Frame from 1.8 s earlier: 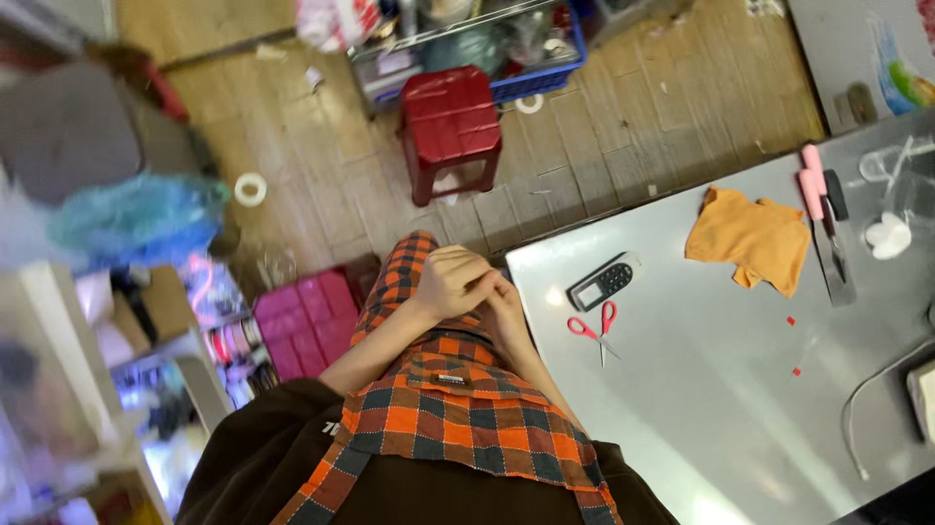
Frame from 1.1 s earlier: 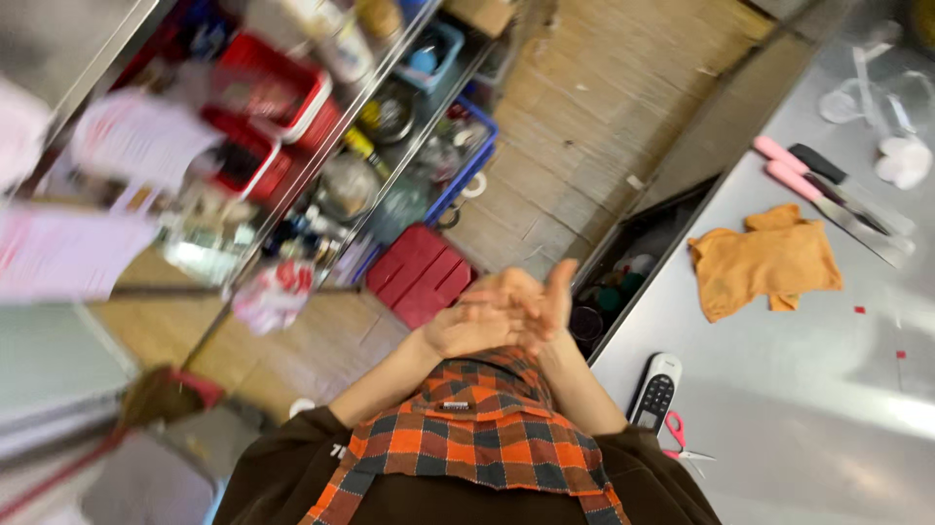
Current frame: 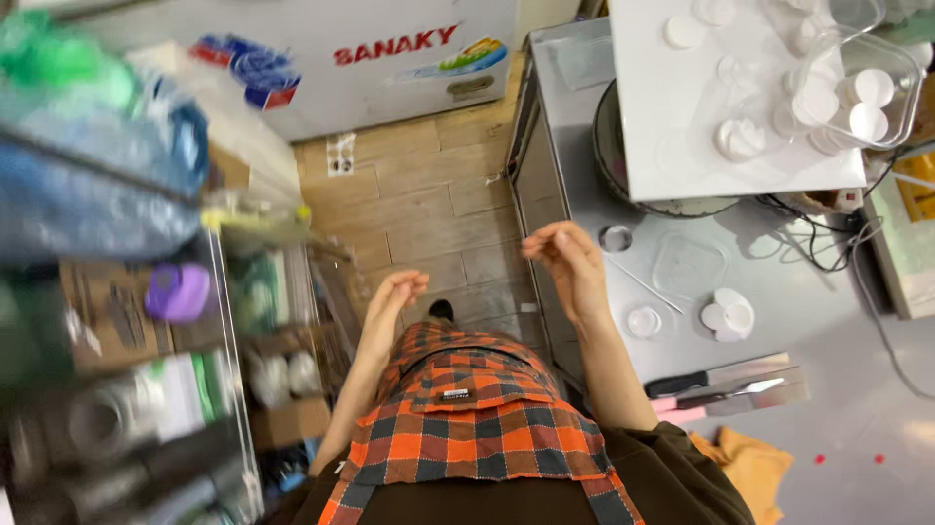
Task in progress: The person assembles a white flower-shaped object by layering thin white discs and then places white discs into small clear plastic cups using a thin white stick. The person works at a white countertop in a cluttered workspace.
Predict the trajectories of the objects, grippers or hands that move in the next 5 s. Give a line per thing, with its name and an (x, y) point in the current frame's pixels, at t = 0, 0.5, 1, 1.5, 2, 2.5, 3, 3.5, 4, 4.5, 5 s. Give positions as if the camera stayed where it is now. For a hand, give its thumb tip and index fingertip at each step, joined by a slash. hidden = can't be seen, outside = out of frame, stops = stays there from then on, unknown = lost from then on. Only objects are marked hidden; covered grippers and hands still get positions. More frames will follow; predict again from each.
thin white disc: (714, 10) (714, 10) (712, 62) (710, 106) (672, 187) (715, 197) (744, 194) (746, 167) (735, 164) (690, 100) (690, 102)
thin white disc: hidden hidden hidden hidden (672, 161) (707, 156) (733, 202) (744, 166) (726, 163) (752, 115) (778, 69)
left hand: (411, 273)/(425, 263) (629, 100)/(646, 80) (701, 128)/(760, 90) (694, 143)/(729, 130) (678, 165)/(685, 160) (704, 143)/(728, 139) (730, 138)/(742, 123) (741, 140)/(763, 119) (740, 138)/(764, 112) (695, 110)/(712, 89) (764, 16)/(778, 3)
right hand: (560, 228)/(539, 229) (657, 198)/(641, 196) (624, 152)/(611, 146) (625, 244)/(619, 239) (652, 216)/(658, 221) (698, 220)/(708, 224) (734, 222)/(742, 226) (714, 207)/(715, 216) (702, 203)/(701, 212) (631, 185)/(664, 175) (642, 177)/(665, 163)

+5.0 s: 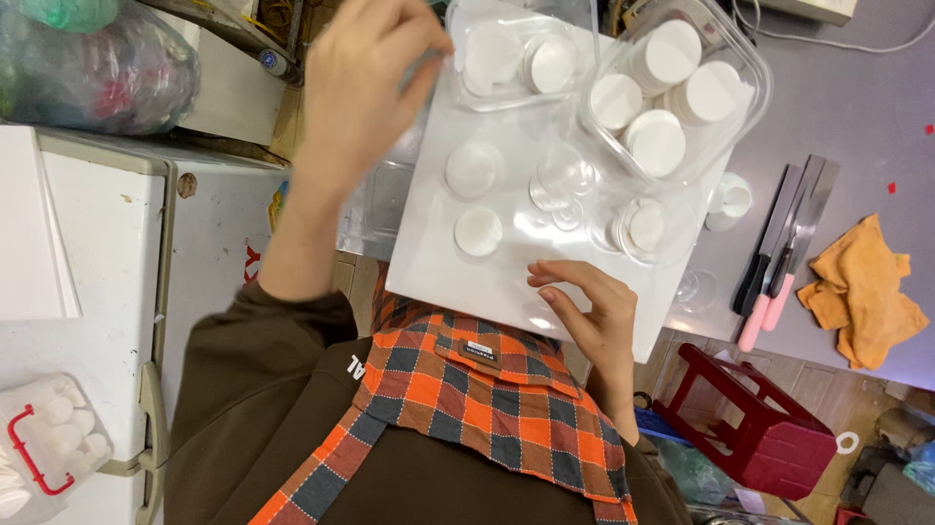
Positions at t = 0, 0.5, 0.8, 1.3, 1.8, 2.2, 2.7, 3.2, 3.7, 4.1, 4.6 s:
thin white disc: (552, 190) (552, 190) (552, 190) (552, 190) (552, 190) (559, 206) (568, 227) (606, 283) (600, 295) (607, 270) (613, 265)
thin white disc: (514, 115) (473, 48) hidden hidden hidden hidden hidden hidden hidden hidden hidden
left hand: (433, 76)/(430, 63) (445, 34)/(446, 33) (508, 95)/(495, 60) (552, 213)/(582, 159) (543, 155)/(565, 141) (541, 179)/(569, 165) (549, 221)/(580, 180) (573, 305)/(611, 284) (580, 318)/(596, 307) (593, 290)/(593, 275) (593, 266)/(606, 240)
right hand: (541, 287)/(541, 263) (499, 288)/(497, 265) (497, 296)/(494, 274) (484, 311)/(483, 293) (492, 308)/(486, 292) (491, 300)/(486, 287) (595, 262)/(578, 255) (607, 302)/(572, 254) (611, 314)/(582, 244) (589, 284)/(612, 241) (594, 254)/(603, 247)

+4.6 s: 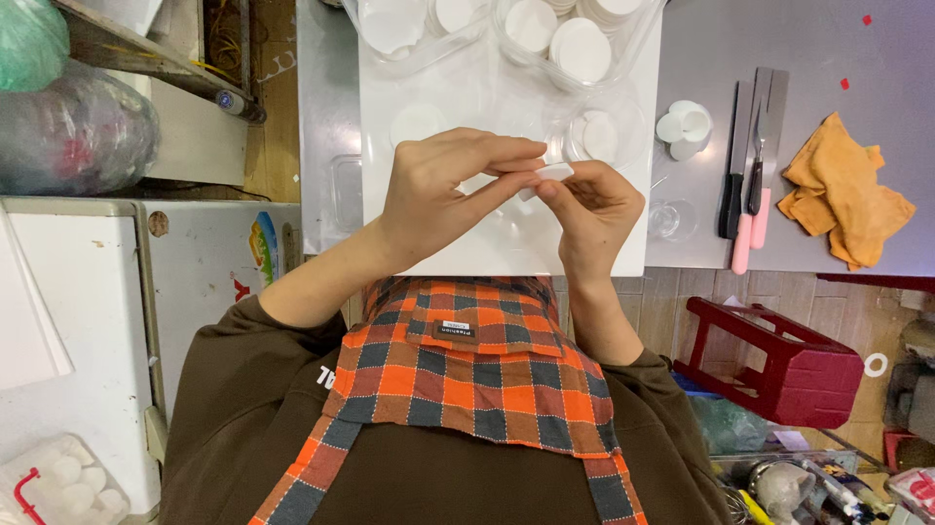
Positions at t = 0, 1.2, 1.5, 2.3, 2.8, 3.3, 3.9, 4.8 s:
thin white disc: (418, 124) (418, 124) (425, 136) (447, 172) (543, 203) (552, 211) (556, 181) (520, 167)
thin white disc: (552, 172) (488, 184) (481, 154) stops
left hand: (532, 178)/(536, 144) (487, 180)/(488, 158) (416, 157)/(414, 121) (475, 172)/(445, 158) (533, 240)/(506, 214) (536, 237)/(523, 221) (543, 221)/(536, 173) (527, 185)/(556, 122)
right hand: (544, 181)/(551, 172) (513, 193)/(523, 194) (513, 165)/(519, 153) (500, 195)/(503, 186) (575, 214)/(542, 160) (564, 243)/(547, 177) (558, 200)/(573, 156) (519, 174)/(533, 178)

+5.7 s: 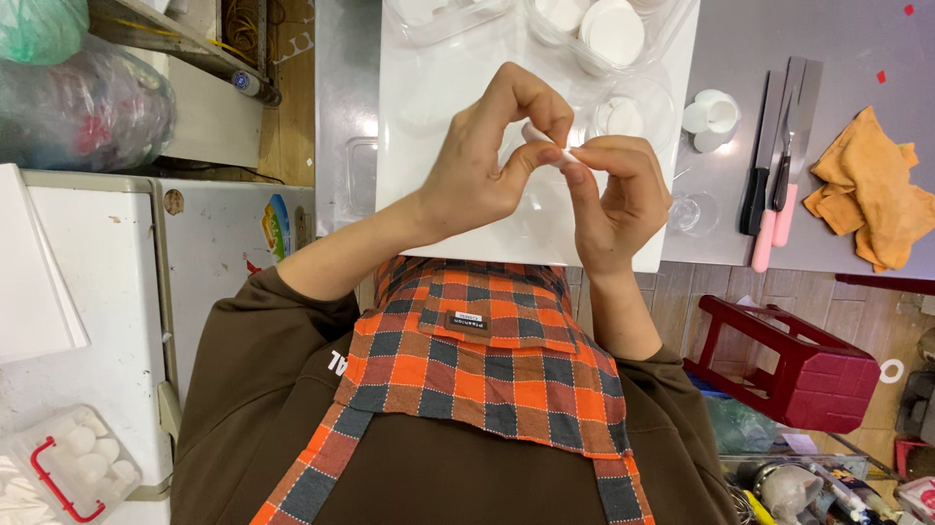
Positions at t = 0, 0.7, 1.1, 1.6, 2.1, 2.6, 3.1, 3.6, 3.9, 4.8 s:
thin white disc: (546, 143) (576, 154) (549, 176) (539, 186) hidden hidden hidden hidden hidden hidden
thin white disc: (459, 184) (459, 184) (459, 184) (470, 187) (552, 210) (565, 215) (575, 183) (581, 171) (582, 169) (540, 146)
left hand: (564, 145)/(545, 122) (562, 144)/(535, 124) (511, 184)/(500, 119) (476, 203)/(475, 158) (549, 235)/(523, 219) (544, 233)/(540, 226) (556, 211)/(549, 190) (550, 171)/(539, 150) (549, 170)/(532, 146) (534, 133)/(501, 125)
right hand: (566, 159)/(583, 151) (590, 157)/(604, 156) (571, 176)/(590, 158) (570, 186)/(583, 178) (569, 234)/(551, 170) (573, 245)/(578, 194) (555, 209)/(578, 157) (555, 187)/(575, 165) (558, 183)/(574, 167) (537, 186)/(562, 147)

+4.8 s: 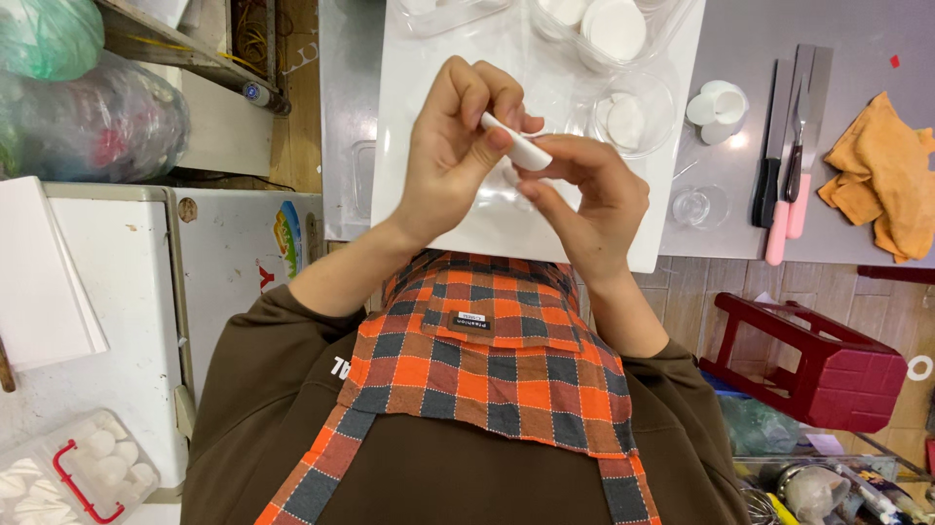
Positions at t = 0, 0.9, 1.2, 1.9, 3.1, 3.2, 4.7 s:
thin white disc: (517, 143) (540, 181) (537, 185) (543, 172) (561, 177) (565, 178) (549, 186)
left hand: (510, 130)/(478, 123) (535, 182)/(522, 106) (538, 183)/(534, 133) (541, 172)/(530, 129) (547, 160)/(527, 150) (549, 163)/(528, 152) (553, 202)/(595, 155)
right hand: (521, 183)/(543, 143) (530, 188)/(550, 169) (535, 185)/(547, 174) (548, 170)/(554, 157) (561, 182)/(584, 181) (565, 181)/(588, 183) (562, 186)/(598, 144)

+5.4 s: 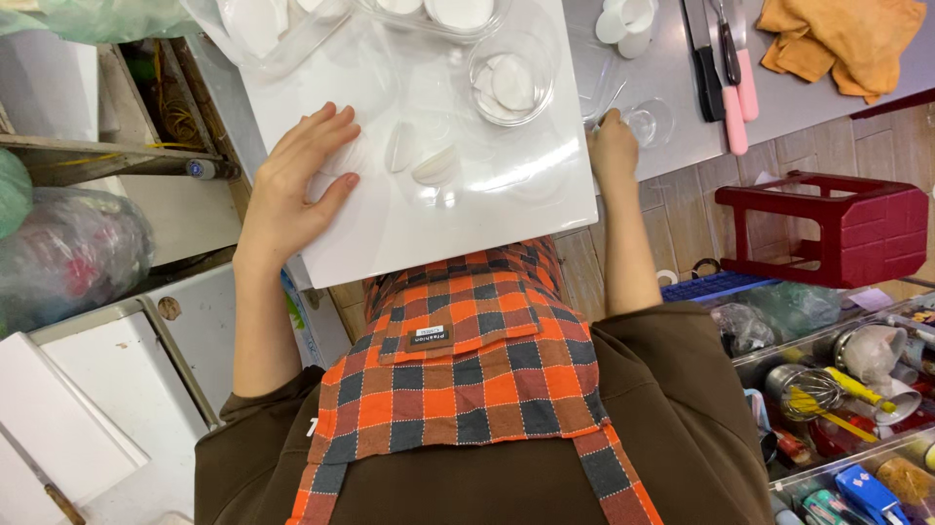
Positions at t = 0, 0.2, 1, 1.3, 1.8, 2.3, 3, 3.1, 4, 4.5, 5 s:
thin white stick brush: (608, 106) (610, 96) (635, 113) (733, 123) (687, 134) (747, 91) (691, 174) (611, 153) (625, 152) stops
small clear plastic cup: (650, 124) (650, 124) (650, 124) (650, 124) (645, 124) (666, 79) (506, 148) stops
left hand: (355, 180)/(355, 129) (342, 173)/(332, 127) (328, 133)/(339, 114) (354, 125)/(356, 118) (347, 143)/(350, 134) (328, 151)/(327, 138) (386, 152)/(391, 141) (386, 141)/(395, 130) (389, 151)/(387, 150) (387, 175)/(401, 124) (421, 113)/(416, 109)
right hand: (574, 104)/(599, 97) (559, 85)/(608, 77) (629, 94)/(608, 83) (730, 61)/(737, 74) (674, 73)/(672, 89) (713, 59)/(706, 51) (640, 105)/(607, 139) (566, 106)/(572, 145) (579, 95)/(572, 124) stops

